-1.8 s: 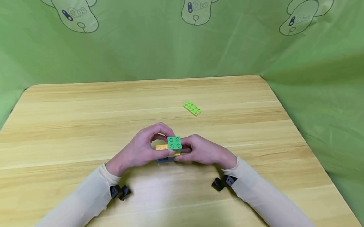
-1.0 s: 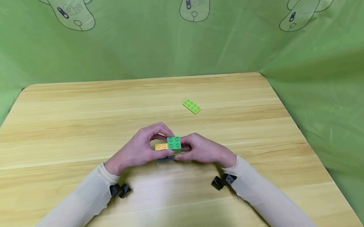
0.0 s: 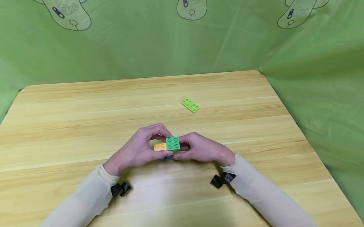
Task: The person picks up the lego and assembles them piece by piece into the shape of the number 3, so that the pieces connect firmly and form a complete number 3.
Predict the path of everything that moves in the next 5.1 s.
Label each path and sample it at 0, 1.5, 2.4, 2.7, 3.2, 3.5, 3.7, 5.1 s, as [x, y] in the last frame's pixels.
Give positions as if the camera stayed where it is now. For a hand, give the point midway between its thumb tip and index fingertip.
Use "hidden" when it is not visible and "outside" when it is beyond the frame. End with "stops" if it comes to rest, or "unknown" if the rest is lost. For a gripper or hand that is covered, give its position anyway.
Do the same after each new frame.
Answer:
left hand: [181, 147] [181, 148] [177, 123] [179, 110] [179, 99] [183, 97] [186, 95] [196, 102]

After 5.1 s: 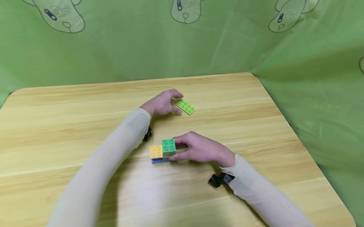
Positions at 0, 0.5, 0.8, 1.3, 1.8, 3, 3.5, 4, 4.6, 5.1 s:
lime green flat lego plate: [185, 107] [186, 107] [186, 107] [186, 107] [184, 107] [165, 102] [159, 102] [155, 104] [144, 105] [143, 106]
left hand: [191, 104] [194, 106] [193, 107] [193, 107] [190, 107] [171, 103] [165, 103] [161, 106] [150, 106] [149, 107]

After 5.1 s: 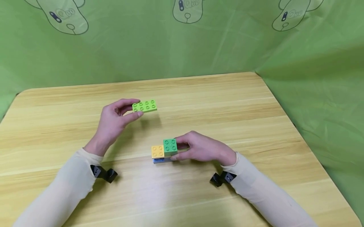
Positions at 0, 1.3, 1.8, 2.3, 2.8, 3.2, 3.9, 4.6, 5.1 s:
lime green flat lego plate: [144, 107] [143, 118] [151, 126] [155, 133] [159, 138] [163, 140] [163, 144] stops
left hand: [151, 107] [148, 120] [155, 128] [159, 135] [163, 140] [167, 143] [169, 146] stops

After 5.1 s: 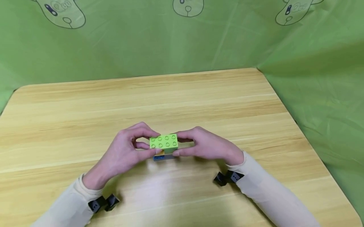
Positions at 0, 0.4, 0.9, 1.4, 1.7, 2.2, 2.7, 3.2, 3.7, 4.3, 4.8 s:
lime green flat lego plate: [163, 141] [164, 141] [164, 142] [164, 142] [164, 142] [163, 142] [164, 142] [163, 142] [164, 142] [162, 130] [161, 108]
green square lego brick: [170, 150] [170, 150] [170, 150] [170, 150] [170, 150] [170, 150] [170, 150] [170, 150] [170, 150] [168, 140] [167, 118]
blue and yellow lego assembly: [163, 156] [163, 156] [163, 156] [163, 156] [163, 156] [163, 156] [163, 156] [163, 156] [164, 155] [164, 151] [165, 137]
left hand: [169, 145] [169, 145] [169, 145] [169, 145] [170, 145] [169, 145] [169, 144] [160, 144] [163, 149] [162, 144] [161, 126]
right hand: [179, 148] [179, 142] [179, 142] [179, 142] [179, 143] [178, 143] [178, 143] [178, 143] [178, 143] [178, 130] [178, 107]

